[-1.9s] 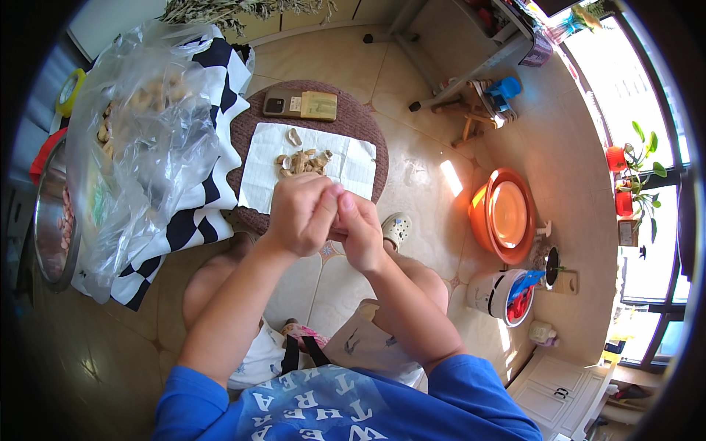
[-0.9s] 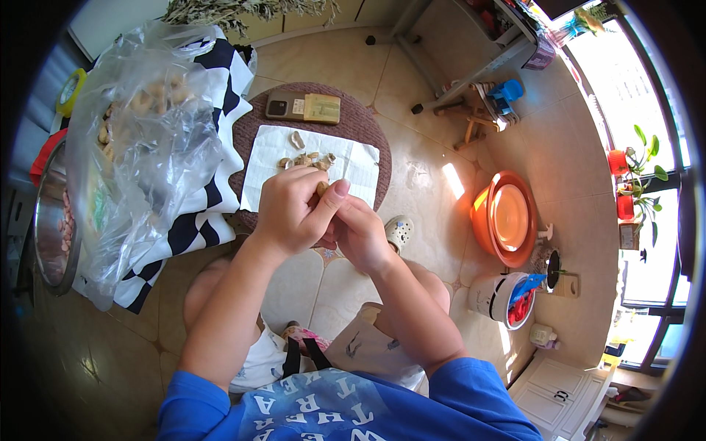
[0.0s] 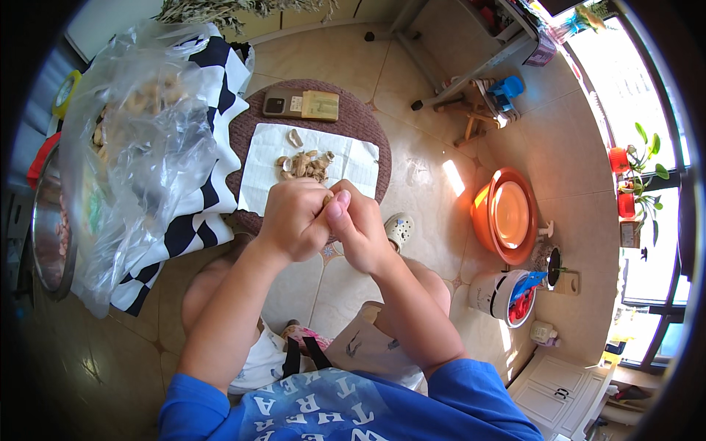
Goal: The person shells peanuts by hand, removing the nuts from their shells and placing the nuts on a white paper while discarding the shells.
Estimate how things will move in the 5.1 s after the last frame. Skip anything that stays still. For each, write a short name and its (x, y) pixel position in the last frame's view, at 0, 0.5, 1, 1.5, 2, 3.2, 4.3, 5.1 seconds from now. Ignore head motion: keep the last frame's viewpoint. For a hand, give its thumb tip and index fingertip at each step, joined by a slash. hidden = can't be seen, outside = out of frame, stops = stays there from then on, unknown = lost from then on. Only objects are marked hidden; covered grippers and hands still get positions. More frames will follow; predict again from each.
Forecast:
peanut in its shell: (329, 201) (365, 215) (356, 219) (348, 224) (340, 227) (352, 171) (348, 184) (337, 183)
left hand: (345, 199)/(329, 215) (377, 215)/(358, 227) (365, 172)/(354, 214) (354, 193)/(337, 213) (374, 249)/(329, 226) (330, 149)/(353, 180) (344, 160)/(346, 195) (327, 154)/(333, 203)
right hand: (327, 202)/(333, 215) (374, 207)/(367, 226) (367, 193)/(360, 209) (341, 222)/(351, 218) (338, 235)/(343, 231) (337, 177)/(329, 169) (337, 182)/(334, 197) (327, 190)/(323, 191)

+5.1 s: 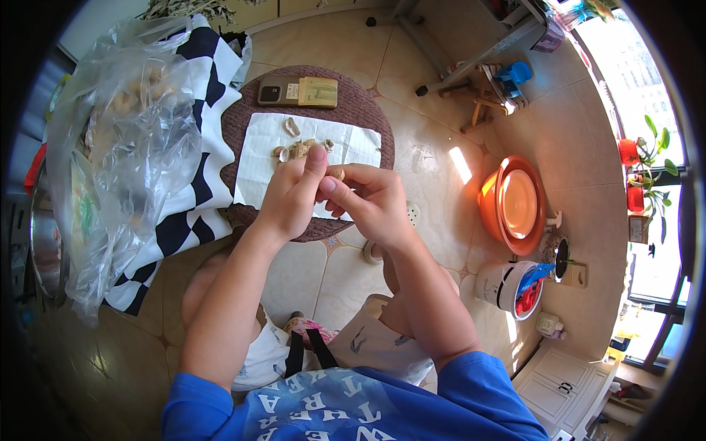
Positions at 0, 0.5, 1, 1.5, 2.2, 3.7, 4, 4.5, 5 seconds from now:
peanut in its shell: (334, 174) (348, 168) (362, 161) (360, 171) (370, 172) hidden (337, 151) (331, 148) (319, 150)
left hand: (322, 144)/(331, 196) (347, 170)/(343, 197) (354, 172)/(361, 177) (357, 175)/(363, 179) (361, 167)/(365, 175) (346, 149)/(356, 151) (331, 142)/(339, 145) (323, 140)/(330, 144) (308, 136)/(317, 142)
right hand: (324, 182)/(320, 183) (348, 173)/(336, 185) (369, 157)/(350, 155) (368, 168)/(363, 165) (383, 132)/(370, 163) (349, 114)/(357, 143) (336, 127)/(342, 156) (338, 142)/(336, 162) (333, 160)/(335, 156)

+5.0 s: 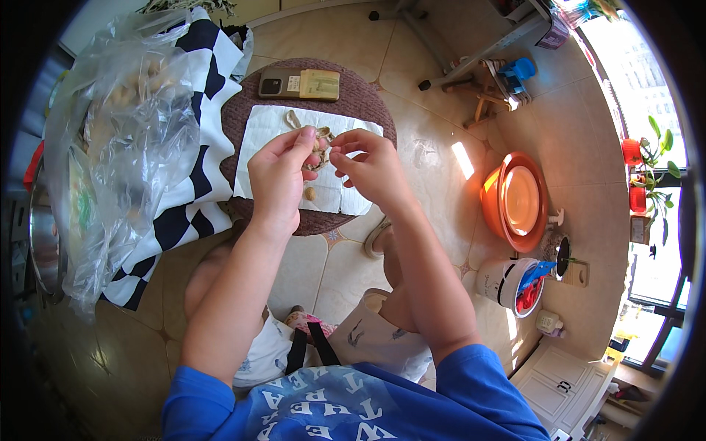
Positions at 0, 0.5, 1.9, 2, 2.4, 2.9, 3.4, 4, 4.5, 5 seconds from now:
peanut in its shell: (320, 143) (286, 140) (297, 154) (313, 156) (334, 165) (336, 173) (347, 169) (320, 160) (319, 155) (345, 161)
left hand: (309, 129)/(318, 135) (275, 123)/(291, 134) (284, 125)/(301, 137) (304, 129)/(317, 143) (328, 135)/(335, 178) (332, 140)/(340, 181) (336, 138)/(341, 180) (312, 130)/(306, 174) (309, 135)/(331, 161) (338, 139)/(346, 179)
right hand: (334, 153)/(336, 149) (327, 149)/(337, 147) (307, 162)/(326, 157) (309, 165)/(325, 166) (324, 169)/(339, 170) (336, 160)/(342, 171) (366, 147)/(355, 176) (332, 126)/(336, 130) (328, 163)/(324, 146) (334, 166)/(336, 154)

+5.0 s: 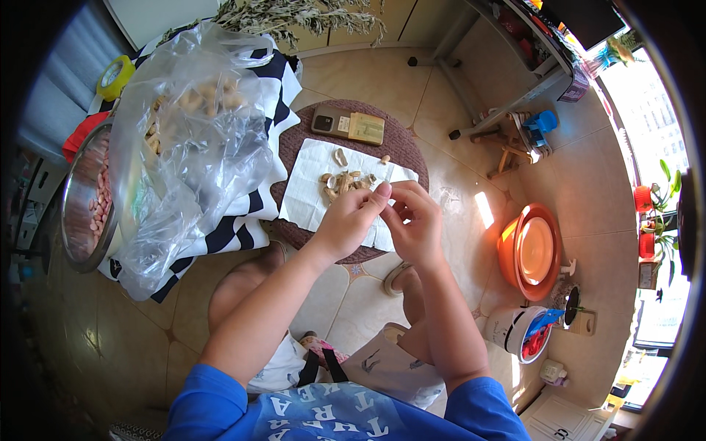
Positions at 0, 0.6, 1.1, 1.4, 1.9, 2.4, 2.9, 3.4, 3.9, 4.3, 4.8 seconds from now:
peanut in its shell: (387, 202) (371, 200) (372, 196) (380, 196) (371, 194) (379, 203) (377, 199) (381, 201) (377, 205) (376, 211) (379, 205)
left hand: (385, 182)/(385, 217) (367, 179)/(366, 212) (367, 177)/(374, 210) (368, 178)/(381, 203) (365, 178)/(379, 192) (374, 186)/(382, 200) (373, 185)/(384, 199) (375, 188)/(381, 199) (381, 193)/(372, 207) (382, 196)/(376, 217) (376, 184)/(383, 212)

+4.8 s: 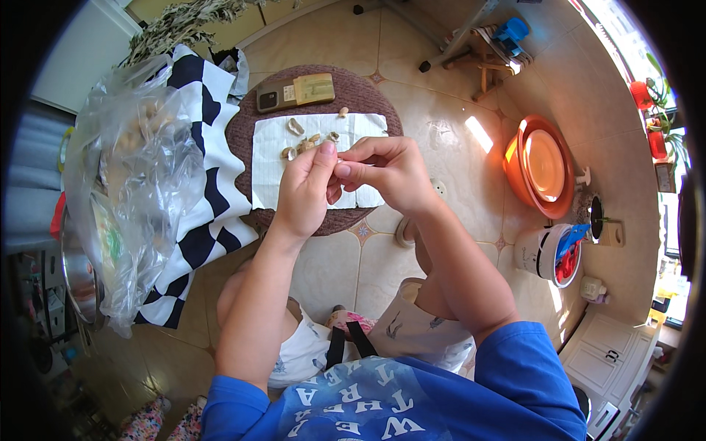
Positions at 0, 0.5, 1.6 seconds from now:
peanut in its shell: (336, 163) (331, 162) (321, 151)
left hand: (325, 142)/(347, 169) (319, 140)/(345, 168) (312, 137)/(330, 164)
right hand: (341, 167)/(336, 164) (339, 162)/(332, 166) (327, 165)/(327, 153)

